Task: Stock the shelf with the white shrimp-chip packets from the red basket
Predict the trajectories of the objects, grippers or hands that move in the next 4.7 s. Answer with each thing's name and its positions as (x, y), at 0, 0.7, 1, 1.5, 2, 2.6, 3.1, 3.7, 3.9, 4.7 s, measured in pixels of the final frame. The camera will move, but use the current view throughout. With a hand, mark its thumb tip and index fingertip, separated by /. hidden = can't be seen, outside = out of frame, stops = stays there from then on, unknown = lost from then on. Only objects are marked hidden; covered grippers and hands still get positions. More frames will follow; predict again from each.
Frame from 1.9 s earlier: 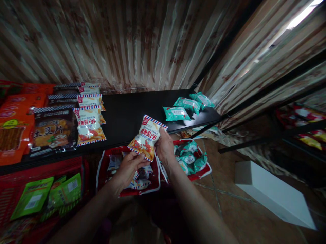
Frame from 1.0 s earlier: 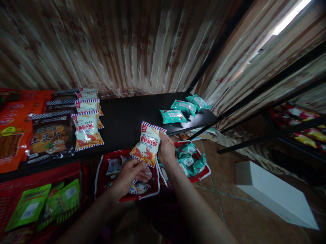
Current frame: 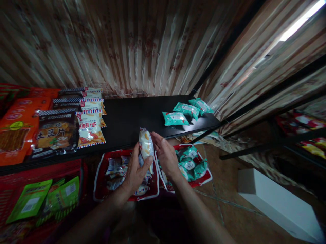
white shrimp-chip packet: (146, 146) (134, 146) (129, 138) (128, 136) (129, 137) (125, 141) (124, 145) (125, 149) (127, 147) (133, 150)
left hand: (150, 156)/(142, 143) (138, 148)/(135, 139) (131, 140)/(131, 132) (130, 138)/(129, 131) (115, 126)/(117, 127) (110, 126)/(113, 127) (115, 132)/(117, 131) (118, 133)/(118, 134) (119, 131)/(117, 133) (126, 133)/(124, 135)
right hand: (161, 139)/(153, 134) (152, 145)/(154, 135) (143, 146)/(143, 142) (137, 150)/(139, 149) (138, 150)/(140, 150) (135, 152)/(135, 151) (135, 154)/(136, 156) (139, 155)/(137, 157) (141, 155)/(138, 156) (151, 153)/(147, 154)

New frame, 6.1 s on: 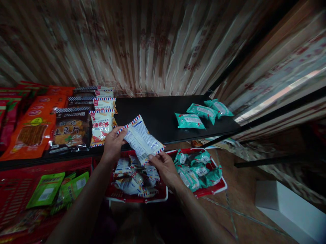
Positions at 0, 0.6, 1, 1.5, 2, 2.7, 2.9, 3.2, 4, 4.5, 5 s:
white shrimp-chip packet: (142, 140) (144, 141) (146, 142) (145, 139) (145, 142) (155, 147) (157, 146) (158, 149) (156, 150) (147, 153) (137, 145)
left hand: (129, 128)/(127, 128) (131, 128)/(129, 129) (131, 129)/(129, 131) (132, 129)/(130, 132) (136, 132)/(135, 135) (151, 140)/(155, 139) (153, 144)/(159, 141) (154, 146)/(160, 143) (151, 142)/(152, 139) (142, 133)/(141, 139) (130, 128)/(128, 134)
right hand: (149, 156)/(148, 151) (147, 158)/(149, 155) (150, 158)/(150, 155) (154, 153)/(165, 138) (154, 162)/(147, 146) (146, 162)/(162, 139) (148, 160)/(161, 139) (151, 156)/(158, 142) (159, 155)/(160, 143) (151, 157)/(151, 140) (142, 155)/(140, 145)

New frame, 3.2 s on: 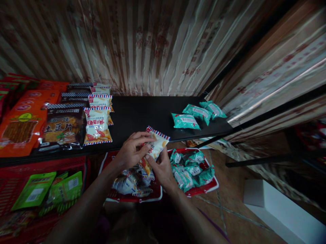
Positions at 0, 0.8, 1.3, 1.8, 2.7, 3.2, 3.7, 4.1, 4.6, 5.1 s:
white shrimp-chip packet: (154, 148) (152, 149) (143, 151) (132, 143) (116, 138) (98, 132) (94, 127) (98, 126) (95, 126) (95, 125)
left hand: (150, 145)/(156, 142) (147, 140)/(148, 138) (138, 132)/(137, 138) (126, 126)/(124, 133) (108, 133)/(103, 124) (87, 128)/(81, 117) (89, 128)/(70, 116) (94, 130)/(77, 118) (96, 132)/(77, 120) (99, 135)/(85, 123)
right hand: (147, 155)/(154, 141) (155, 154)/(156, 142) (147, 156)/(147, 139) (137, 154)/(136, 144) (119, 149)/(120, 141) (99, 144)/(104, 135) (99, 137)/(102, 129) (103, 138)/(104, 130) (103, 137)/(102, 129) (110, 136)/(110, 125)

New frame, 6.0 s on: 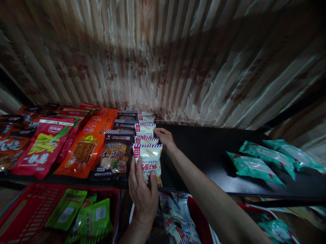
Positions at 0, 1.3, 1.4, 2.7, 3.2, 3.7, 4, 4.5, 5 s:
left hand: (150, 172)/(139, 158) (149, 167)/(138, 154) (149, 167)/(138, 154) (148, 167)/(139, 154) stops
right hand: (154, 129)/(155, 131) (158, 126)/(157, 128) (158, 128)/(157, 129) (154, 111)/(154, 111) unknown

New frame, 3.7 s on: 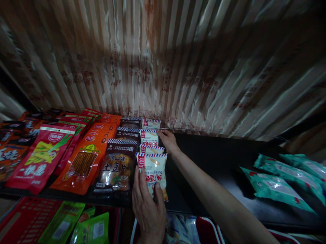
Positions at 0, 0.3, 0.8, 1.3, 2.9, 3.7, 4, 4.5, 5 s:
white shrimp-chip packet: (153, 174) (152, 173) (153, 173) (153, 174) (152, 170) stops
left hand: (153, 183)/(142, 169) (153, 183)/(142, 169) (154, 182)/(143, 167) (153, 182)/(142, 167) (153, 184)/(140, 167) (163, 186)/(153, 167) (159, 186)/(150, 167) (160, 186)/(152, 168) (161, 184)/(152, 166)
right hand: (158, 130)/(158, 133) (158, 128)/(159, 132) (159, 132)/(159, 134) (157, 146)/(159, 148) unknown

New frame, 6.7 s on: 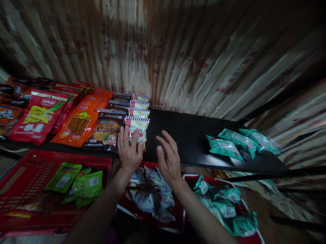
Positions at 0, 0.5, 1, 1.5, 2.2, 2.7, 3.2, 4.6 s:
white shrimp-chip packet: hidden hidden (160, 204) (176, 169) (184, 155) (187, 154) (213, 162) (196, 154)
left hand: (139, 142)/(137, 130) (170, 194)/(179, 193) (156, 211)/(155, 200) (177, 172)/(171, 168) (180, 145)/(175, 148) (180, 142)/(176, 145) (192, 172)/(209, 171) (178, 140)/(170, 130)
right hand: (160, 147)/(156, 137) (175, 180)/(169, 173) (175, 197)/(168, 189) (196, 177)/(183, 179) (204, 158)/(190, 153) (202, 158)/(194, 153) (233, 154)/(205, 150) (208, 157)/(196, 151)

